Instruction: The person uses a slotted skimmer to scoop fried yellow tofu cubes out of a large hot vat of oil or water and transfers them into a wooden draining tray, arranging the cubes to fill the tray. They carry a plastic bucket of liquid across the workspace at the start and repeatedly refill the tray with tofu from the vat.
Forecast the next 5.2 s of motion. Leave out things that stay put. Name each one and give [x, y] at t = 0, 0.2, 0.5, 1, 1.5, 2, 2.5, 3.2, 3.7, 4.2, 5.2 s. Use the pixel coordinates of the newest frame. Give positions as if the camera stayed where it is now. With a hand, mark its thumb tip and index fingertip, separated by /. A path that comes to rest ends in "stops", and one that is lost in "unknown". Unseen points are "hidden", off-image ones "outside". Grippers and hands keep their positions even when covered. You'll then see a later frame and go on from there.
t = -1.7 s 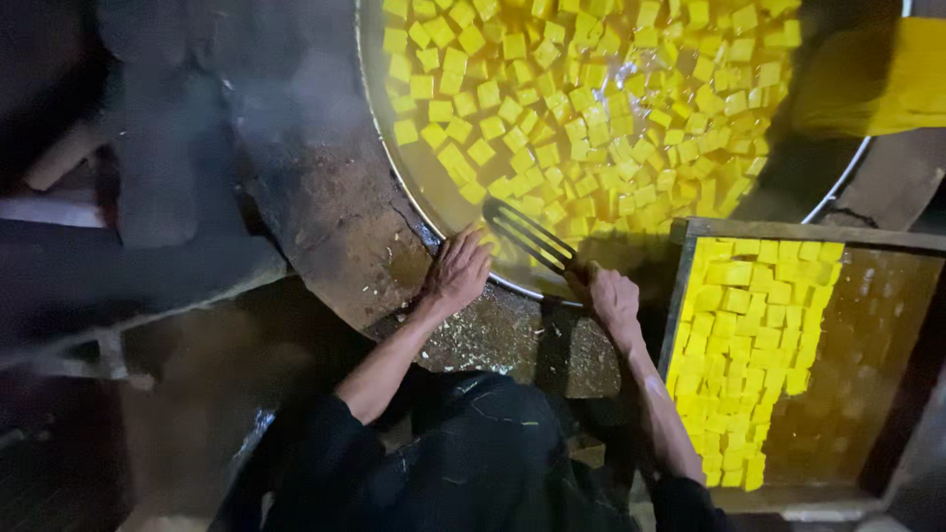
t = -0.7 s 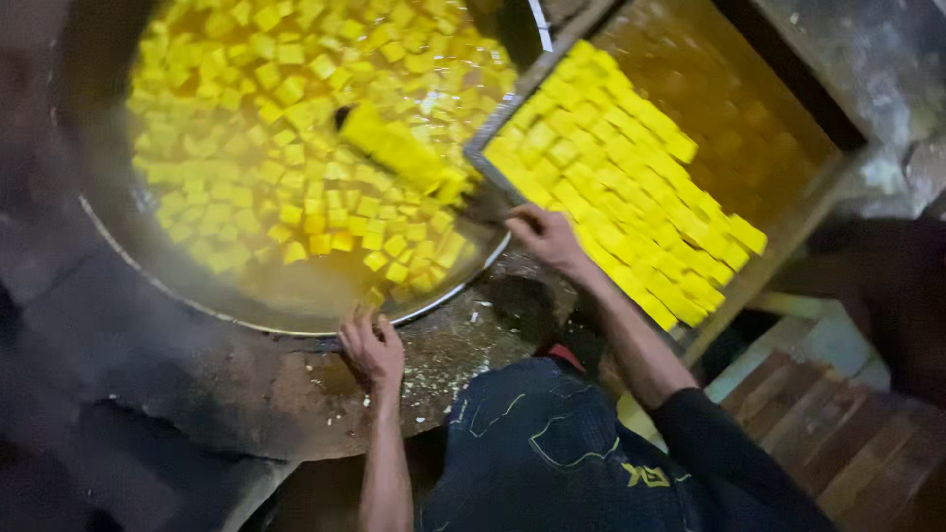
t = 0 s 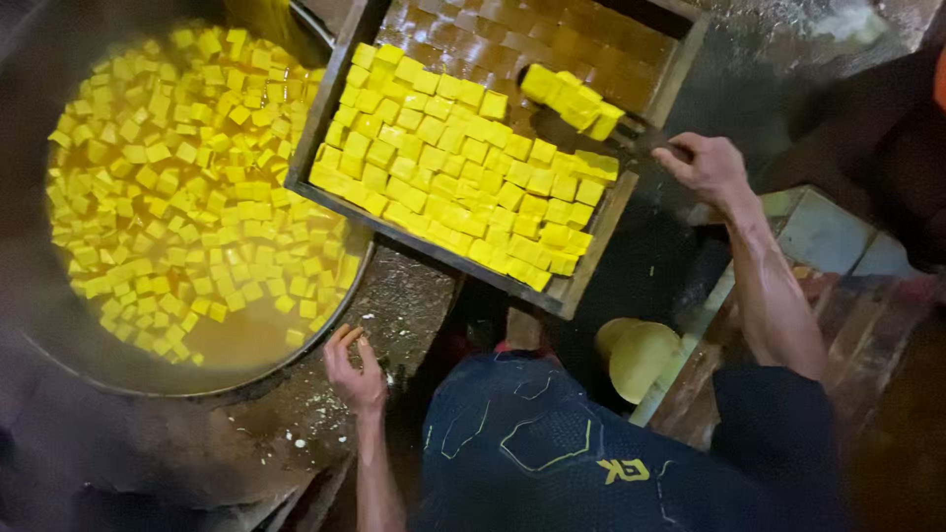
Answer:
black slotted skimmer: [599, 118] [600, 103] [611, 115] [466, 98] [250, 265] [181, 272] [361, 157] [711, 121] [742, 305] [748, 313] [269, 247]
scoop of yellow tofu cubes: [571, 100] [549, 123] [549, 123] hidden hidden hidden hidden hidden hidden hidden hidden
scoop of yellow tofu cubes: hidden hidden hidden hidden hidden [135, 272] [310, 136] [608, 136] hidden hidden hidden
left hand: [361, 340]/[356, 331] [365, 338]/[361, 330] [359, 329]/[357, 320] [327, 310]/[320, 303] [304, 318]/[287, 314] [310, 323]/[298, 321] [282, 343]/[276, 340] [462, 221]/[454, 209] [590, 136]/[617, 93] [635, 120]/[645, 106] [294, 314]/[271, 310]
right hand: [650, 151]/[666, 144] [642, 155]/[664, 152] [665, 173]/[688, 168] [532, 178]/[542, 174] [277, 265]/[307, 257] [205, 280]/[234, 277] [439, 205]/[444, 204] [748, 192]/[764, 200] [744, 339]/[747, 344] [747, 374]/[739, 378] [319, 249]/[341, 248]

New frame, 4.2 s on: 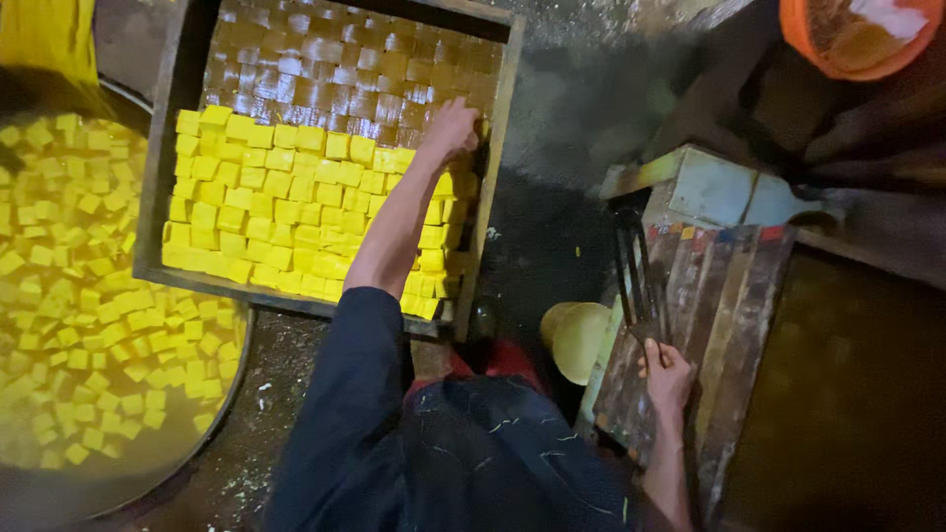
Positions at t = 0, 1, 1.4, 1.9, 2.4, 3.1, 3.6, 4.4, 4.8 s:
black slotted skimmer: [639, 281] [155, 335] [156, 353] [90, 377] [107, 358] [216, 338] [108, 304] [271, 64] [310, 78]
scoop of yellow tofu cubes: hidden hidden hidden hidden [108, 351] [100, 323] [94, 300] [236, 85] [236, 85]
left hand: [483, 129]/[489, 114] [198, 396]/[174, 398] [221, 395]/[199, 395] [231, 393]/[212, 392] [228, 394]/[211, 392] [233, 392]/[215, 391] [226, 404]/[211, 403] [245, 225]/[229, 211] [231, 115]/[215, 91]
right hand: [649, 338]/[646, 342] [207, 325]/[234, 317] [157, 356]/[187, 340] [93, 379]/[119, 358] [158, 344]/[175, 329] [207, 336]/[221, 318] [194, 304]/[209, 291] [340, 113]/[335, 88] [376, 133]/[377, 117]

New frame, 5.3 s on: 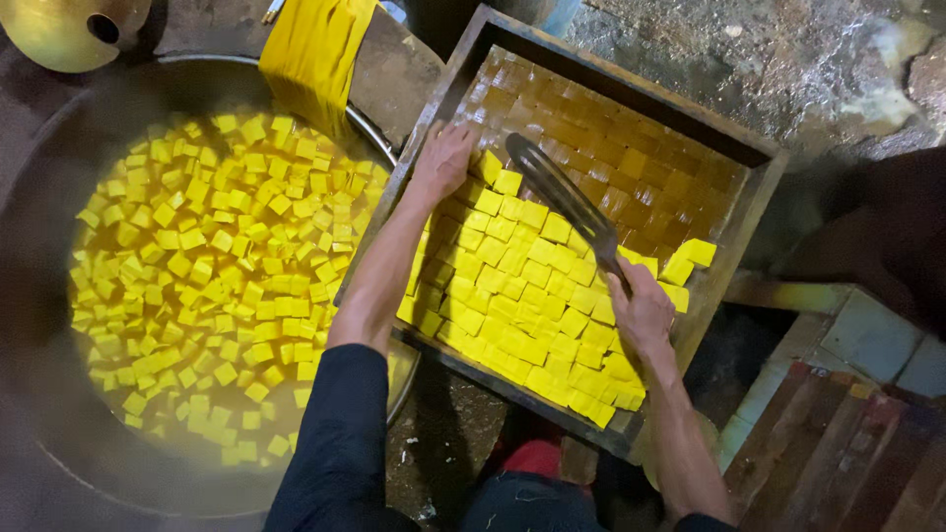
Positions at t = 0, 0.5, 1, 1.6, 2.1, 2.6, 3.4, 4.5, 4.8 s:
black slotted skimmer: [565, 198] [548, 164] [512, 168] [338, 307] [319, 373] [349, 401] [316, 409] [234, 383] [411, 274]
scoop of yellow tofu cubes: [491, 168] [472, 155] [470, 162] hidden hidden hidden hidden hidden hidden
scoop of yellow tofu cubes: hidden hidden hidden hidden hidden hidden hidden [179, 380] [365, 254]
left hand: [465, 152]/[481, 132] [480, 215]/[459, 172] [437, 269]/[421, 244] [314, 494]/[295, 497] [334, 456]/[305, 452] [345, 457]/[311, 453] [346, 455]/[319, 449] [340, 472]/[316, 469] [334, 477]/[297, 475]
right hand: [609, 278]/[618, 260] [589, 239]/[594, 226] [572, 232]/[576, 212] [411, 323]/[423, 320] [354, 369]/[377, 351] [373, 381]/[380, 370] [325, 409]/[338, 396] [301, 393]/[315, 386] [478, 329]/[483, 318]

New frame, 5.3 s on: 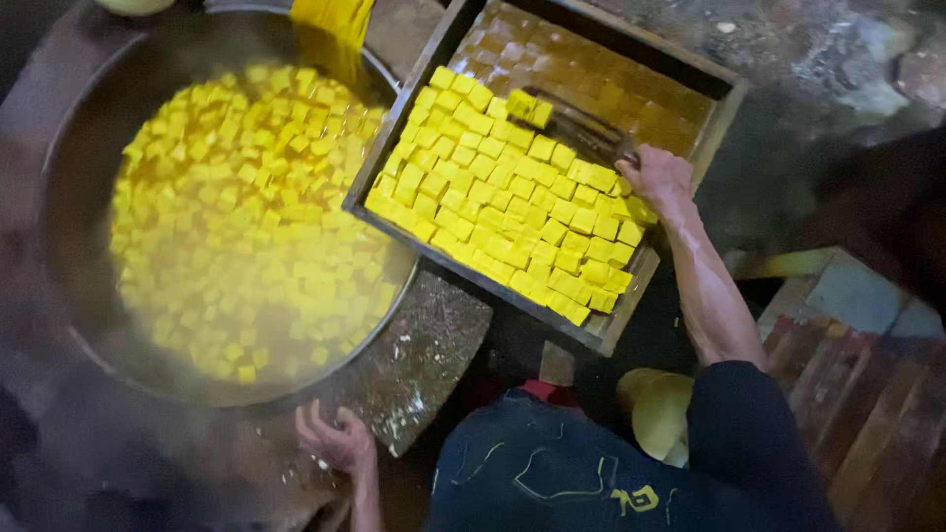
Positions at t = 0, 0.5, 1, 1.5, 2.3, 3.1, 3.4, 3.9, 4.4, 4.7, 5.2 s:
black slotted skimmer: [576, 127] [562, 109] [606, 127] [427, 184] [318, 276] [242, 254] [329, 211] [623, 142] [617, 131] [613, 133] [634, 117]
scoop of yellow tofu cubes: hidden hidden hidden hidden hidden [215, 243] [289, 191] [593, 115] [562, 122] stops
left hand: [339, 405]/[310, 399] [347, 435]/[319, 442] [326, 427]/[303, 411] [164, 492]/[132, 503] [349, 345]/[329, 336] [341, 350]/[328, 347] [329, 358]/[313, 351] [413, 311]/[406, 300] [450, 328]/[442, 318] [449, 319]/[443, 308] [377, 331]/[363, 325]
right hand: [611, 158]/[631, 156] [616, 146]/[629, 138] [647, 187]/[656, 191] [492, 248]/[492, 240] [344, 278]/[368, 271] [282, 272]/[300, 275] [402, 243]/[405, 243] [663, 179]/[677, 179] [648, 183]/[664, 178] [646, 191]/[661, 183] [643, 191]/[648, 188]

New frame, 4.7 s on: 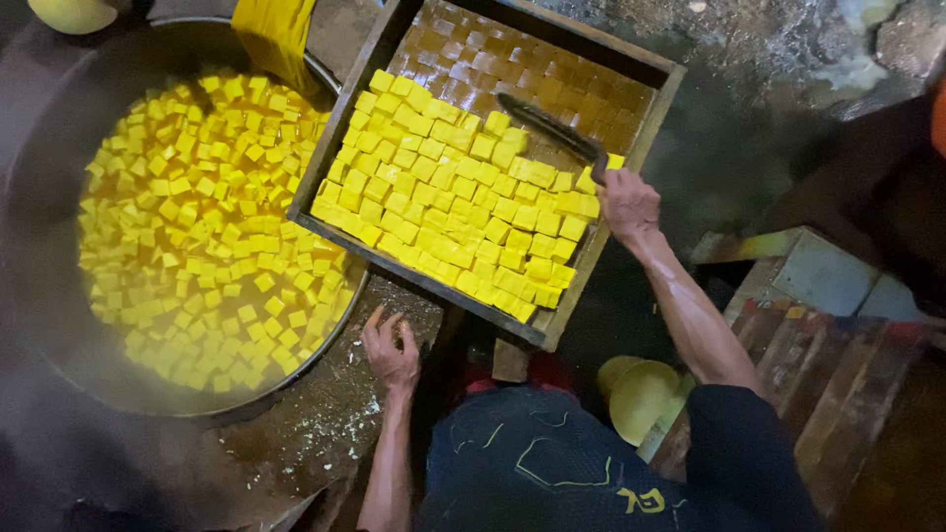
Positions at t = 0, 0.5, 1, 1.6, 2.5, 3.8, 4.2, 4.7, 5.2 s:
black slotted skimmer: [553, 129] [572, 111] [273, 285] [228, 279] [548, 173] [241, 279] [249, 268] [211, 239] [581, 199]
yellow tofu cube: hidden hidden hidden hidden hidden hidden hidden [167, 218] [557, 150]
left hand: [404, 326]/[397, 316] [333, 342]/[320, 337] [327, 343]/[307, 337] [340, 352]/[325, 345] [303, 330]/[281, 322] [300, 341]/[277, 337] [310, 350]/[292, 345] [309, 352]/[293, 350] [358, 304]/[346, 296]
right hand: [591, 186]/[605, 177] [586, 187]/[592, 182] [310, 277]/[338, 276] [228, 282]/[259, 276] [592, 227]/[603, 224] [297, 285]/[319, 298] [266, 280]/[291, 274] [273, 266]/[283, 267] [608, 274]/[623, 273]

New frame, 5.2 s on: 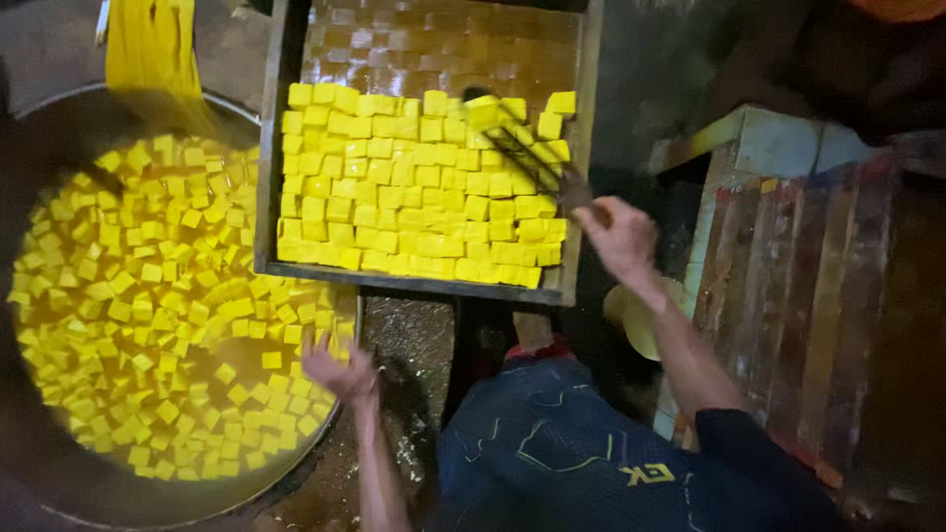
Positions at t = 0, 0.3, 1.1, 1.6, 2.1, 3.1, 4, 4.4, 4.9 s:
black slotted skimmer: [523, 151] [596, 120] [707, 205] [626, 123] [247, 337] [170, 351] [389, 64] [376, 36] [409, 62]
yellow tofu cube: [483, 111] [538, 100] hidden hidden hidden hidden hidden hidden hidden
scoop of yellow tofu cubes: hidden hidden hidden hidden hidden [162, 338] [356, 44] [338, 62] [360, 64]
left hand: [346, 335]/[330, 332] [471, 199]/[458, 185] [551, 86]/[557, 72] [454, 246]/[449, 215] [301, 382]/[271, 387] [335, 387]/[317, 386] [299, 317]/[277, 314] [286, 207]/[261, 193] [320, 64]/[317, 23]
right hand: [576, 213]/[589, 207] [655, 193]/[662, 167] [713, 277]/[724, 265] [655, 200]/[648, 217] [299, 314]/[321, 304] [181, 358]/[209, 346] [439, 80]/[456, 78] [436, 68]/[456, 60] [464, 103]/[480, 99]

